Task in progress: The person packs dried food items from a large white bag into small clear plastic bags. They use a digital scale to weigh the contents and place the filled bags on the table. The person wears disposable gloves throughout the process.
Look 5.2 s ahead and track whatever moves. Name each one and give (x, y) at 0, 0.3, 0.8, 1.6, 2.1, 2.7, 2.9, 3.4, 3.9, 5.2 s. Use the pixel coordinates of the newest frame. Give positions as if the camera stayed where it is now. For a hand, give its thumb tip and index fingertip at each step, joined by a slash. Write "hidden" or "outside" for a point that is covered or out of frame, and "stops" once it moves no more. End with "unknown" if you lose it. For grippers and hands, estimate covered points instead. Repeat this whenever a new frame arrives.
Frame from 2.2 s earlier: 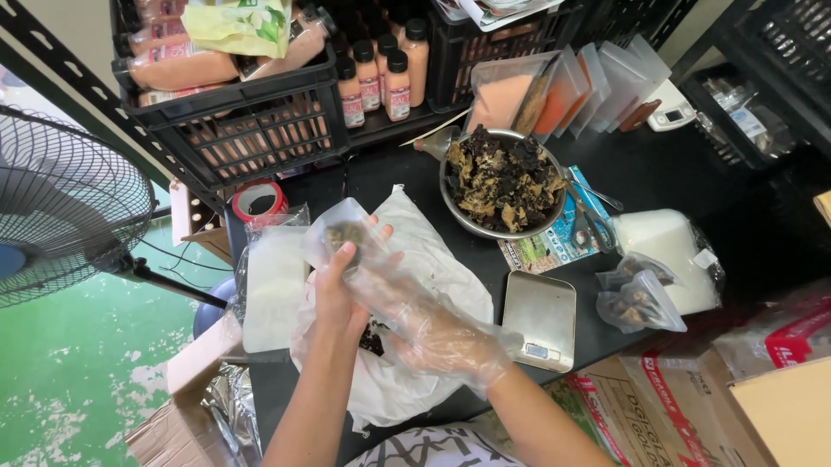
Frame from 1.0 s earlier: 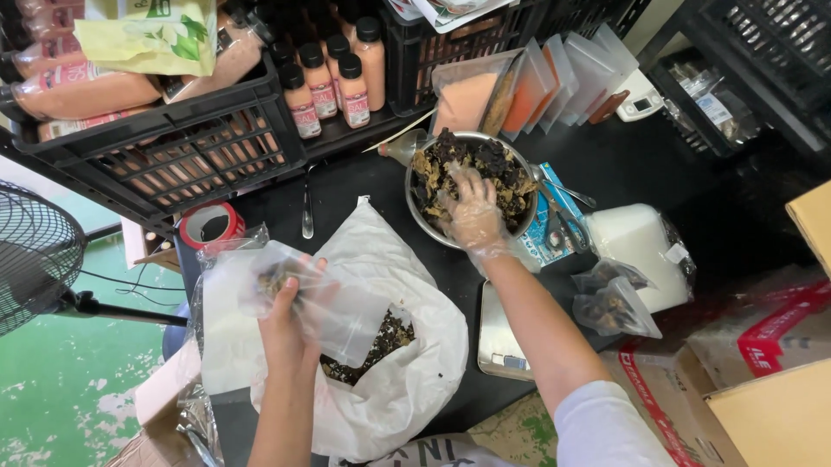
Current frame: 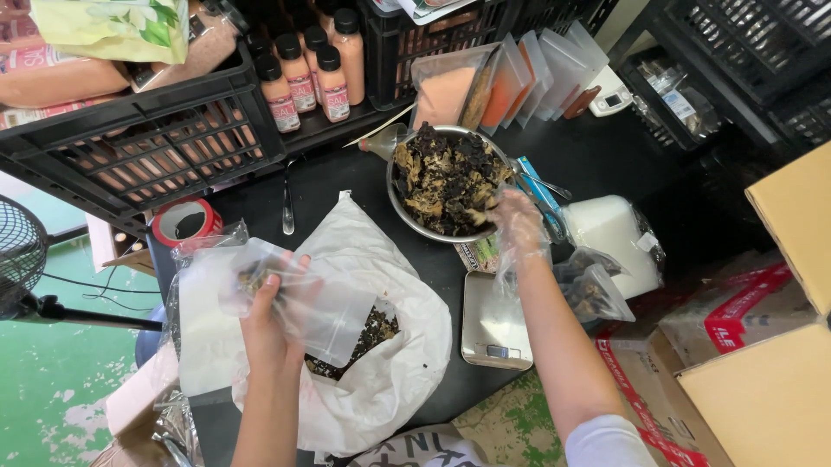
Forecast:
small clear zip pouch: (296, 298) (290, 297) (302, 297) (315, 301) (327, 312) (331, 305) (339, 303) (356, 252) (356, 264) (324, 290)
tan dried mushroom piece: hidden (490, 208) (378, 327) (370, 316) (348, 325) (350, 312) (361, 307) hidden hidden hidden
small dark dried mushroom scrap: hidden hidden (417, 274) (417, 274) (417, 274) (417, 274) (417, 274) hidden hidden (433, 266)
left hand: (275, 279)/(272, 262) (261, 276)/(270, 258) (269, 277)/(272, 266) (285, 282)/(288, 268) (298, 286)/(303, 265) (319, 290)/(313, 263) (325, 295)/(315, 261) (387, 301)/(364, 274) (372, 306)/(362, 308) (357, 275)/(324, 268)
right hand: (492, 198)/(498, 179) (493, 194)/(498, 192) (398, 318)/(401, 321) (378, 331)/(391, 315) (368, 334)/(355, 309) (399, 329)/(391, 315) (376, 298)/(372, 280) (407, 307)/(414, 294) (420, 324)/(416, 313) (426, 268)/(426, 261)

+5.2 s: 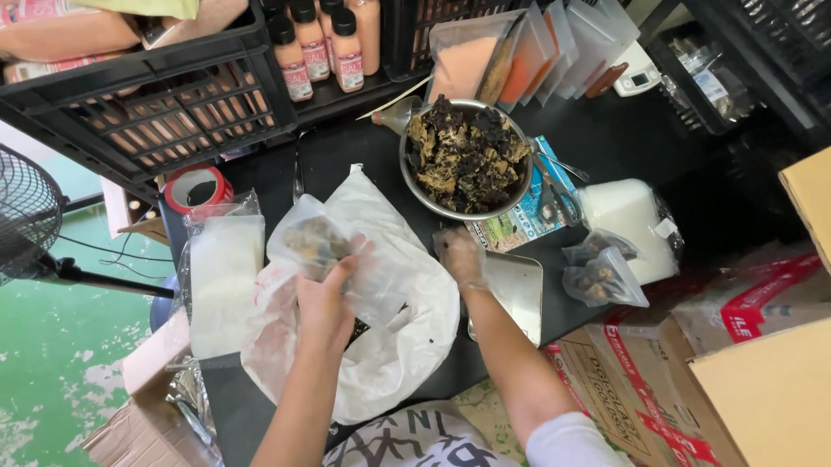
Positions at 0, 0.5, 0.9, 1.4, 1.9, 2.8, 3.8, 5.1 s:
small clear zip pouch: (335, 257) (344, 247) (342, 253) (348, 257) (341, 254) (332, 254) (312, 257) (303, 260)
small dark dried mushroom scrap: (444, 244) (408, 281) (389, 276) hidden hidden hidden hidden hidden
left hand: (369, 243)/(335, 236) (358, 235)/(336, 222) (354, 245)/(334, 229) (377, 260)/(350, 233) (372, 255)/(343, 231) (354, 254)/(334, 236) (343, 261)/(323, 249) (313, 250)/(306, 268)
right hand: (437, 245)/(437, 239) (414, 304)/(417, 281) (396, 293)/(392, 279) (390, 276)/(392, 268) (367, 276)/(358, 278) (376, 311)/(363, 256) (495, 170)/(503, 162) (481, 189)/(482, 181)

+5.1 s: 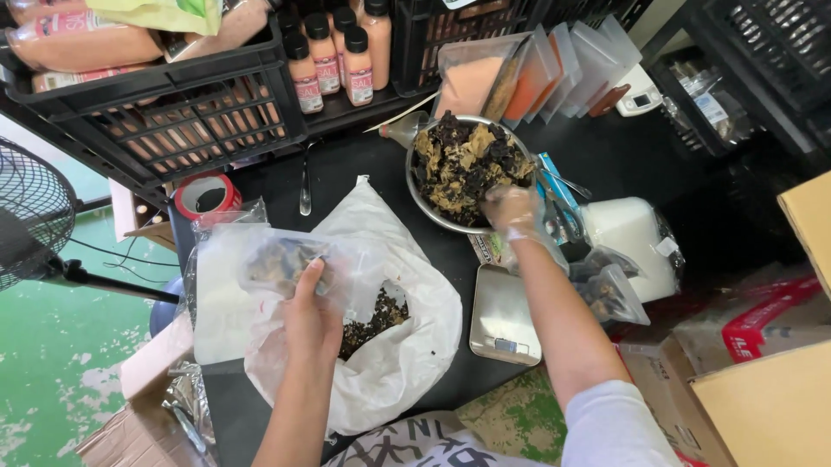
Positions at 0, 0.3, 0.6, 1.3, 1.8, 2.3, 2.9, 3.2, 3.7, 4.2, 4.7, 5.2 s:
small clear zip pouch: (306, 269) (305, 263) (313, 260) (320, 259) (324, 263) (333, 268) (315, 274) (327, 270) (332, 275) (303, 255) (303, 270) (312, 277)
black dried mushroom piece: hidden hidden hidden hidden hidden hidden hidden hidden hidden (413, 208) (382, 268) (391, 292)
left hand: (317, 259)/(309, 277) (309, 254)/(302, 271) (316, 247)/(307, 270) (329, 243)/(321, 262) (331, 255)/(326, 250) (342, 259)/(332, 258) (320, 265)/(305, 253) (334, 261)/(325, 253) (338, 261)/(341, 270) (303, 246)/(303, 262) (305, 253)/(299, 267) (318, 268)/(311, 264)
right hand: (483, 204)/(484, 196) (503, 187)/(510, 177) (489, 191)/(496, 179) (438, 153)/(435, 146) (441, 156)/(444, 145) (468, 176)/(477, 179) (426, 180)/(423, 174) (454, 180)/(459, 173) (439, 198)/(414, 172) (431, 216)/(426, 189) (389, 288)/(401, 269) (400, 303)/(405, 287)

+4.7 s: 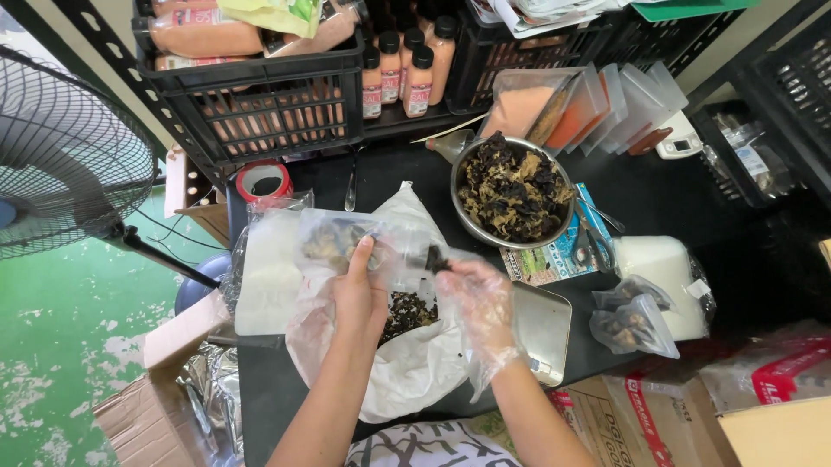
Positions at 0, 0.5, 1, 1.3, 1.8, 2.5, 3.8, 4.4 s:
small clear zip pouch: (365, 250) (370, 258) (389, 264) (392, 267) (392, 272) (452, 405) (442, 399) (562, 333)
black dried mushroom piece: (434, 259) (436, 285) (424, 278) (423, 279) (420, 282) hidden hidden hidden
left hand: (369, 234)/(360, 248) (380, 249)/(368, 248) (395, 257)/(384, 247) (409, 261)/(394, 243) (406, 270)/(387, 249) (447, 408)/(457, 406) (443, 352)/(461, 337) (519, 292)/(526, 261)
right hand: (439, 279)/(450, 264) (444, 297)/(449, 283) (440, 299)/(452, 289) (455, 296)/(467, 285) (444, 296)/(445, 282) (476, 378)/(472, 394) (460, 372)/(460, 367) (566, 341)/(571, 339)

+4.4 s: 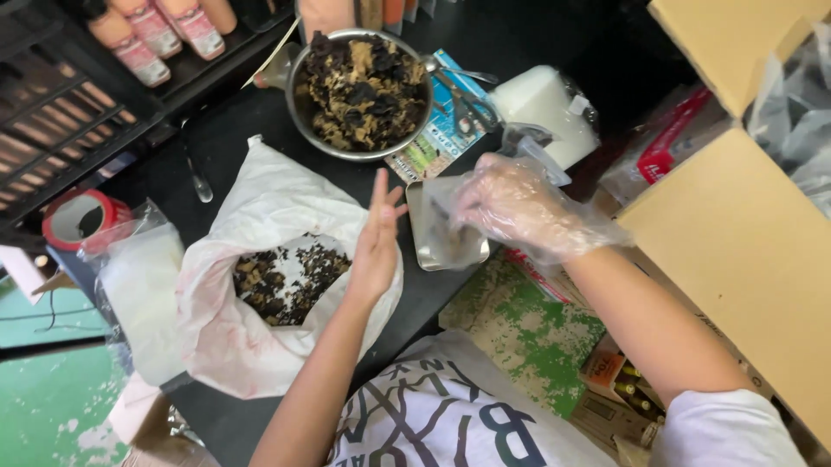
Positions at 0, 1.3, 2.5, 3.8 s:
small clear zip pouch: (451, 223) (438, 208) (444, 198) (439, 200)
left hand: (384, 208)/(380, 171) (281, 274)/(289, 271) (331, 320)/(337, 317) (338, 335)/(339, 342)
right hand: (453, 231)/(459, 225) (373, 251)/(368, 247) (459, 193)/(450, 186) (323, 280)/(314, 268)

